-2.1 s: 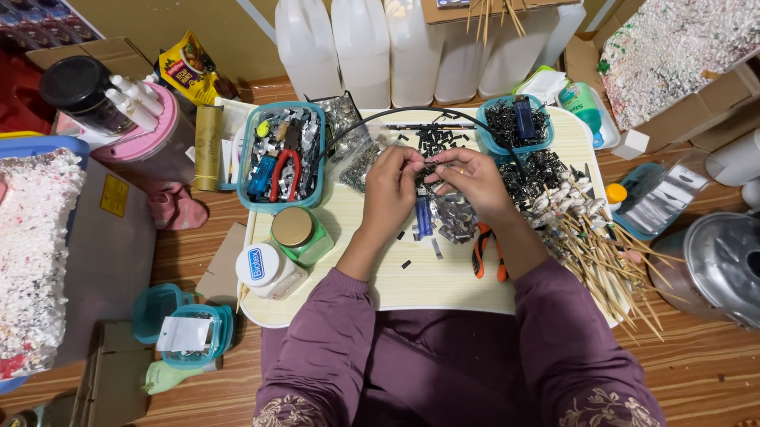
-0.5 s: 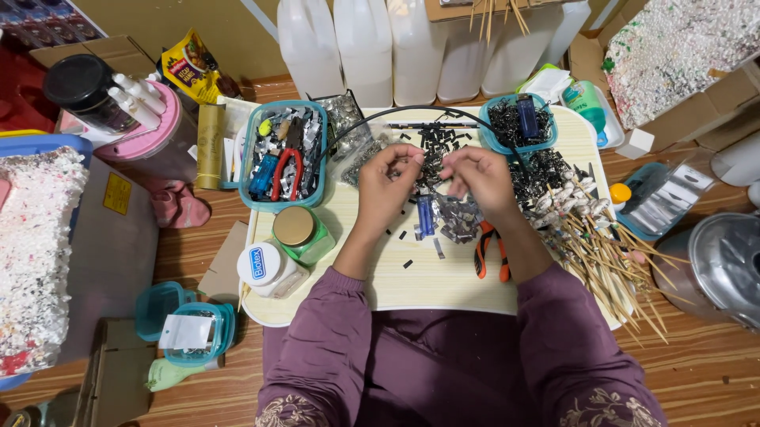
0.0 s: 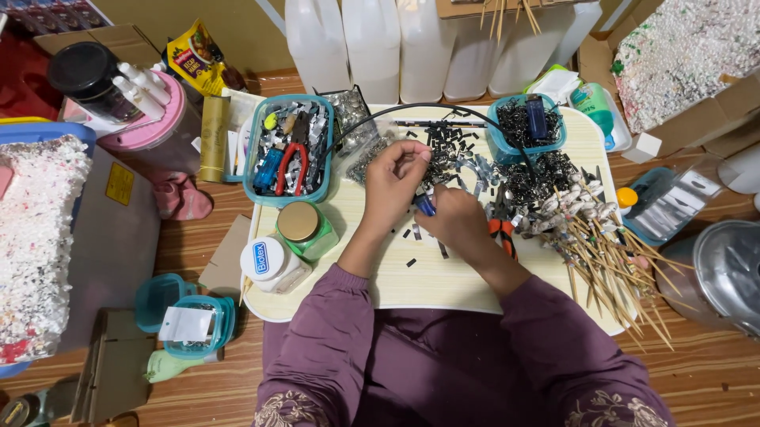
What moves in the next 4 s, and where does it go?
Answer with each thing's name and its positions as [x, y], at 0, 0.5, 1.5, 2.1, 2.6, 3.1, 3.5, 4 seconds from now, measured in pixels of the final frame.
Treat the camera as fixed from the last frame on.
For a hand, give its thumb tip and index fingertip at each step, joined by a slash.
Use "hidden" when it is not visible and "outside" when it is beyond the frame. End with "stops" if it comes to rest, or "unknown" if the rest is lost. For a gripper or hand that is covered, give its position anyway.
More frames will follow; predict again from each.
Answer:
blue lighter: [425, 205] [463, 164] [456, 176] [454, 183] stops
small metal piece with black sleeve: [430, 154] [432, 158] [438, 160] [443, 160] stops
left hand: [425, 158]/[425, 152] [426, 157]/[427, 151] [430, 160]/[429, 155] [436, 159]/[438, 153] stops
right hand: [414, 208]/[440, 208] [460, 168]/[453, 157] [475, 150]/[445, 174] [463, 147]/[444, 188] [461, 159]/[440, 190] stops

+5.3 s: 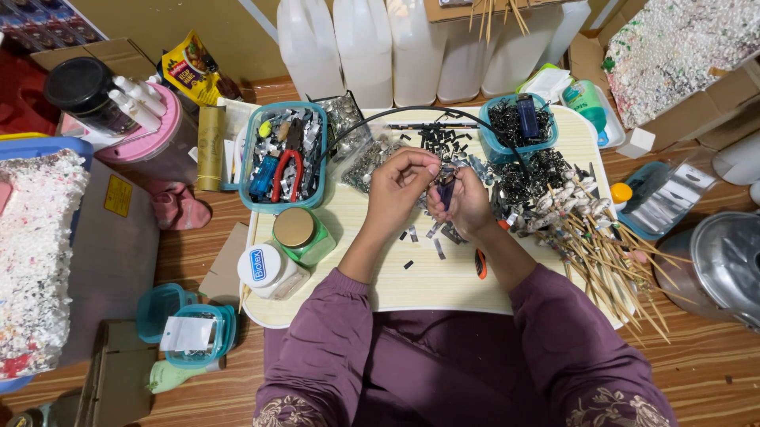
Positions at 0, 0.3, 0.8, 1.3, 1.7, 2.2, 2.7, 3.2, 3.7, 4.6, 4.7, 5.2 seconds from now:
blue lighter: [445, 189] [445, 189] [446, 188] [445, 188] [445, 188] [445, 188] [447, 188] [456, 179] [453, 179] [452, 205] stops
orange and black pliers: [481, 257] [481, 257] [481, 257] [481, 257] [481, 257] [481, 257] [481, 257] [481, 257] [481, 257] [490, 221] stops
small metal piece with black sleeve: [441, 166] [441, 166] [440, 166] [441, 166] [441, 166] [439, 166] [440, 166] [428, 157] [431, 161] [448, 172] stops
left hand: [437, 166]/[438, 162] [438, 167]/[439, 161] [437, 167]/[438, 161] [437, 166]/[438, 161] [437, 167]/[439, 161] [437, 167]/[439, 161] [438, 168]/[438, 162] [421, 157]/[425, 150] [426, 158]/[428, 153] [443, 169]/[445, 165] stops
right hand: [455, 163]/[437, 194] [456, 162]/[437, 194] [456, 164]/[437, 195] [455, 163]/[437, 195] [455, 164]/[437, 196] [456, 164]/[437, 195] [458, 164]/[439, 195] [472, 150]/[444, 178] [454, 194]/[452, 176] [464, 239]/[486, 237] [466, 238]/[485, 236] [474, 237]/[486, 250]

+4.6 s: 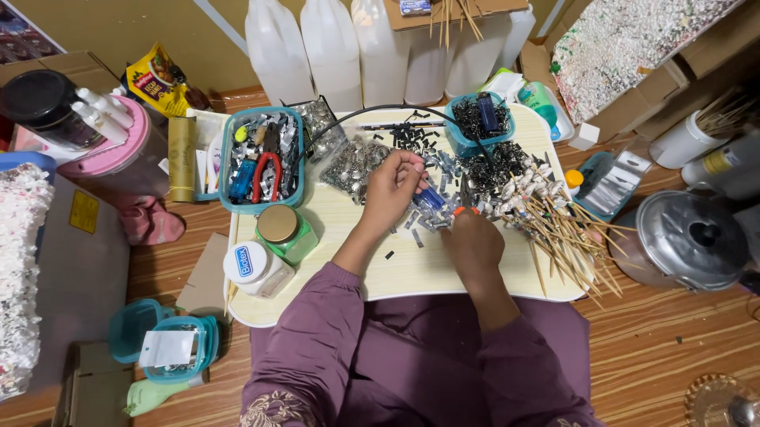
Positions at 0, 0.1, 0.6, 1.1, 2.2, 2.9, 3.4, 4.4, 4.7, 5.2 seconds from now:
orange and black pliers: [465, 210] [461, 211] [464, 211] [458, 180] [426, 196] [425, 197] [427, 197] [428, 195] [426, 196] [449, 192]
small metal piece with black sleeve: [424, 167] [424, 168] [424, 167] [407, 157] stops
left hand: [419, 165]/[421, 161] [421, 166]/[422, 161] [421, 165]/[422, 161] [401, 155]/[403, 150] [391, 151]/[395, 148] [399, 155]/[401, 151] stops
right hand: [443, 231]/[462, 229] [444, 230]/[462, 228] [452, 228]/[463, 240] [484, 195]/[470, 197] [421, 217]/[420, 224] [420, 210]/[421, 229] [423, 212]/[425, 233] [425, 211]/[420, 224] [422, 213]/[421, 229] [444, 209]/[449, 226]

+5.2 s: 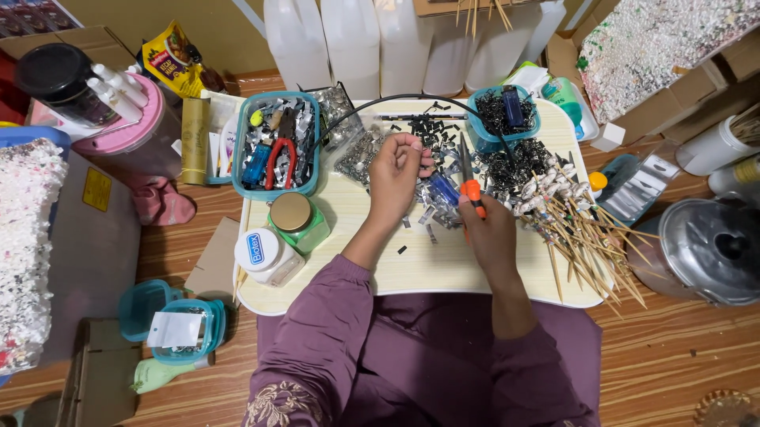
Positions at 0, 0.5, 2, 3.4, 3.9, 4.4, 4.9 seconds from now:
orange and black pliers: [470, 187] [466, 191] [488, 201] stops
left hand: [416, 144]/[418, 141] [423, 146]/[424, 145] [470, 156]/[476, 148] [416, 147]/[418, 141] [430, 152]/[425, 149] [425, 147]/[424, 147] [423, 149]/[421, 148]
right hand: [460, 204]/[463, 221] [456, 212]/[477, 209] [502, 183]/[499, 177] [430, 157]/[429, 151] [434, 145]/[424, 144] [441, 157]/[427, 147] [439, 160]/[426, 154]

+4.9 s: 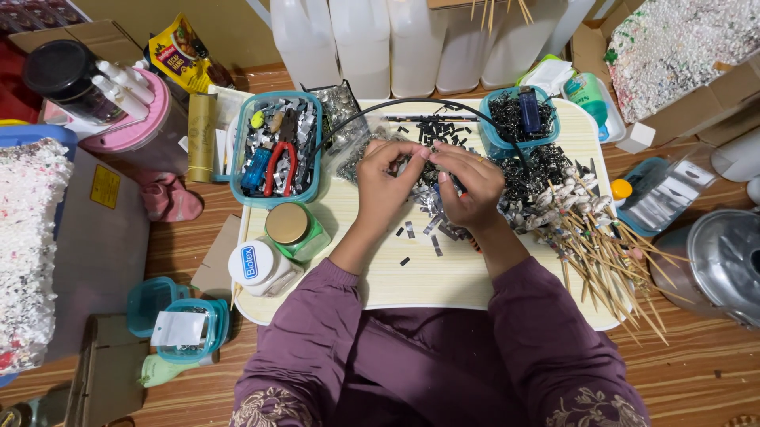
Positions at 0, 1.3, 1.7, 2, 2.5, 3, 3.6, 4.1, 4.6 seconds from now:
small silver foil strip: hidden hidden hidden hidden hidden [406, 194] [407, 193] [442, 160] [444, 163]
left hand: [426, 154]/[423, 152] [437, 168]/[435, 148] [432, 163]/[430, 147] [441, 174]/[441, 162] [433, 162]/[433, 153] [392, 188]/[391, 184] [389, 183]/[388, 178] [424, 156]/[423, 151] [435, 164]/[431, 161]
right hand: [441, 166]/[428, 160] [454, 144]/[447, 146] [441, 155]/[437, 158] [439, 165]/[435, 162] [449, 141]/[444, 142] [414, 221]/[409, 209] [414, 204]/[412, 203] [452, 153]/[449, 146] [453, 172]/[449, 149]

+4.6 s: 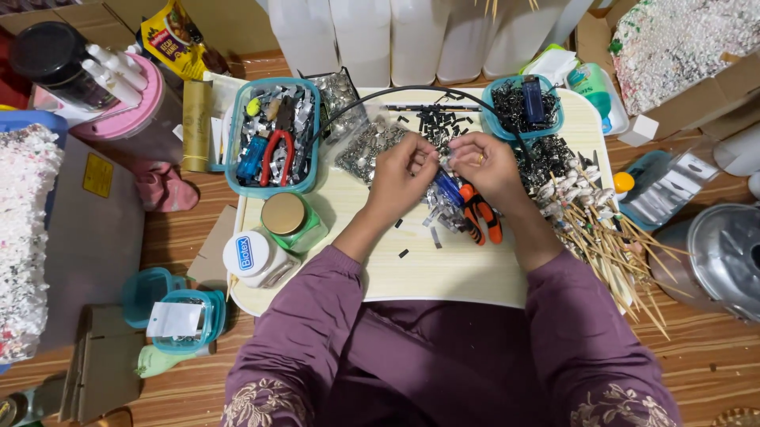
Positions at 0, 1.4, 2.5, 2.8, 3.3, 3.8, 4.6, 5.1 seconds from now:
right hand: [454, 165]/[451, 141] [468, 177]/[467, 163] [448, 201]/[445, 189] [443, 187]/[445, 183] [453, 163]/[451, 156] [455, 162]/[453, 153] [459, 158]/[457, 154] [453, 181]/[449, 183]

